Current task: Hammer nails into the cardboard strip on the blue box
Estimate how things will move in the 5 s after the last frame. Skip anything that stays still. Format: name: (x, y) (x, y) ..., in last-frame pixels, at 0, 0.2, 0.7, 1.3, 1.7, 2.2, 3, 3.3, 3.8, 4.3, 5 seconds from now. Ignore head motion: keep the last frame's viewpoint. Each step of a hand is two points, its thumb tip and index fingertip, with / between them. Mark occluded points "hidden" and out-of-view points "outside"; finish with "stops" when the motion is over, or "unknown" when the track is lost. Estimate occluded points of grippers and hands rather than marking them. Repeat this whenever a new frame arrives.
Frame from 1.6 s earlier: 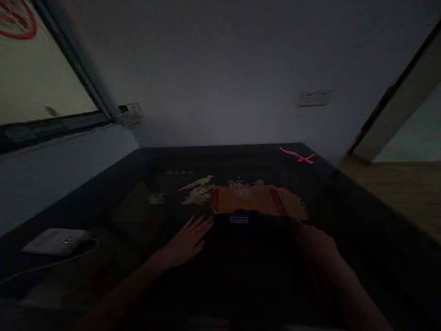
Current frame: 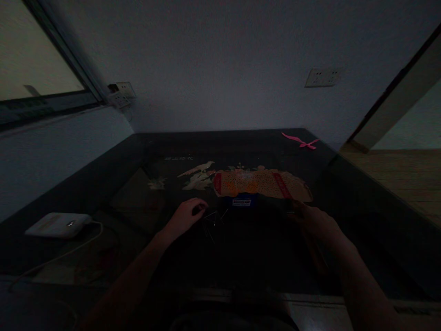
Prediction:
wooden-handled hammer: (307, 234) (307, 234) (307, 234) (307, 234) (307, 234) (307, 234) (307, 234) (312, 226) (318, 221) (334, 190) (286, 199)
thin metal nail: (211, 213) (211, 213) (209, 215) (207, 207) (197, 196) (205, 187) (220, 173) (235, 169) stops
left hand: (205, 210)/(208, 208) (208, 213)/(210, 211) (204, 216)/(203, 216) (202, 205)/(201, 203) (199, 197)/(195, 194) (199, 198)/(197, 198) (218, 176)/(218, 174) (234, 168)/(235, 168) (235, 171)/(236, 170) stops
right hand: (291, 214)/(291, 206) (290, 214)/(291, 207) (290, 214)/(291, 208) (291, 214)/(291, 209) (292, 214)/(291, 207) (291, 215)/(291, 208) (309, 215)/(302, 204) (311, 216)/(305, 203) (314, 217)/(307, 201) (330, 203)/(328, 189) (281, 203)/(279, 200)

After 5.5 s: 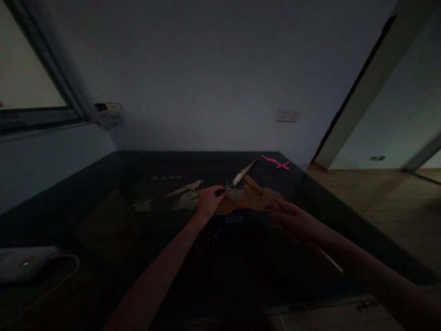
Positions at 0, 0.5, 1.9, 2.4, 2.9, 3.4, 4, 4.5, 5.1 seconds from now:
wooden-handled hammer: (272, 204) hidden (257, 205) (258, 201) (257, 203) (256, 205) (257, 204) (267, 204) (281, 204)
left hand: (225, 193)/(227, 191) (226, 193)/(226, 193) (226, 193)/(226, 193) (226, 193)/(226, 193) (226, 193)/(226, 193) (226, 193)/(226, 193) (226, 193)/(226, 193) (226, 195)/(226, 193) (205, 203)/(206, 201)

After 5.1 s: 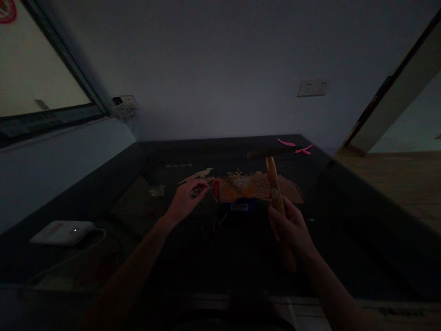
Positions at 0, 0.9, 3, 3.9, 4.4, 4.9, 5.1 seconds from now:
wooden-handled hammer: (278, 196) (277, 200) hidden (268, 192) (267, 196) stops
thin metal nail: (214, 223) (214, 223) (234, 180) stops
left hand: (206, 191)/(208, 189) (204, 215)/(205, 215) (234, 182)/(234, 180) stops

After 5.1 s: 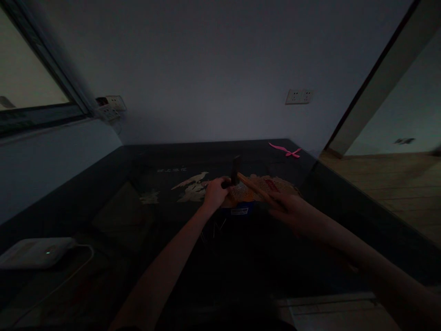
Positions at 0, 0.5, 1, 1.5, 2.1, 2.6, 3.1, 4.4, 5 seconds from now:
wooden-handled hammer: (269, 199) (272, 200) (278, 197) (272, 200) (278, 203) stops
thin metal nail: (223, 223) (223, 223) (223, 223) (223, 223) (223, 223) (223, 223) (221, 224) (233, 179) (237, 181)
left hand: (233, 187)/(233, 184) (233, 187)/(233, 184) (233, 187)/(233, 186) (233, 187)/(233, 186) (213, 212)/(215, 211) (223, 230)/(219, 230) (216, 226)/(215, 228) (233, 181)/(234, 181) (237, 182)/(238, 180)
right hand: (271, 211)/(263, 206) (271, 212)/(263, 205) (270, 204)/(266, 196) (267, 210)/(261, 202) (270, 209)/(265, 200) (267, 211)/(262, 201) (268, 211)/(262, 202) (268, 209)/(263, 201) (268, 207)/(263, 198)

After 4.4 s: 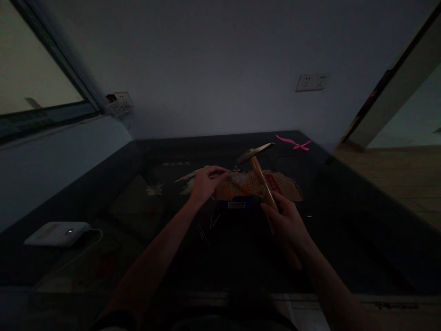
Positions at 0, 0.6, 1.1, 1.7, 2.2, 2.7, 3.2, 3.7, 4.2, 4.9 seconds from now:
wooden-handled hammer: (270, 199) (270, 198) (269, 197) (270, 189) (271, 188) (269, 191) (268, 196) (272, 194) (272, 191) (269, 194)
thin metal nail: (228, 173) (234, 174) (236, 177) stops
left hand: (228, 175)/(229, 174) (234, 175)/(235, 174) (235, 178)/(237, 176) stops

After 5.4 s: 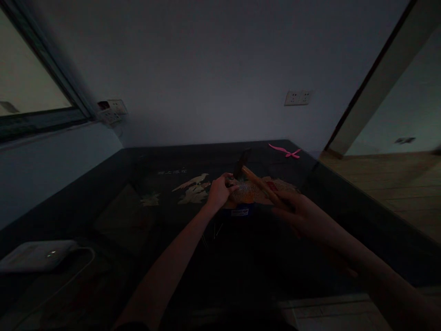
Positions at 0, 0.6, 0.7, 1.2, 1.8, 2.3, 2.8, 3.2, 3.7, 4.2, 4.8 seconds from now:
wooden-handled hammer: (274, 198) (273, 206) (276, 203) (272, 201) (278, 203) (276, 205) stops
left hand: (238, 187)/(234, 177) (238, 187)/(236, 178) (238, 187)/(236, 178) (238, 187)/(235, 178) (237, 189)/(236, 173) (229, 187)/(229, 187) (230, 185)/(231, 185) (231, 186)/(231, 187) (231, 187)/(230, 187) (230, 187)/(231, 187) (219, 216)/(215, 219)

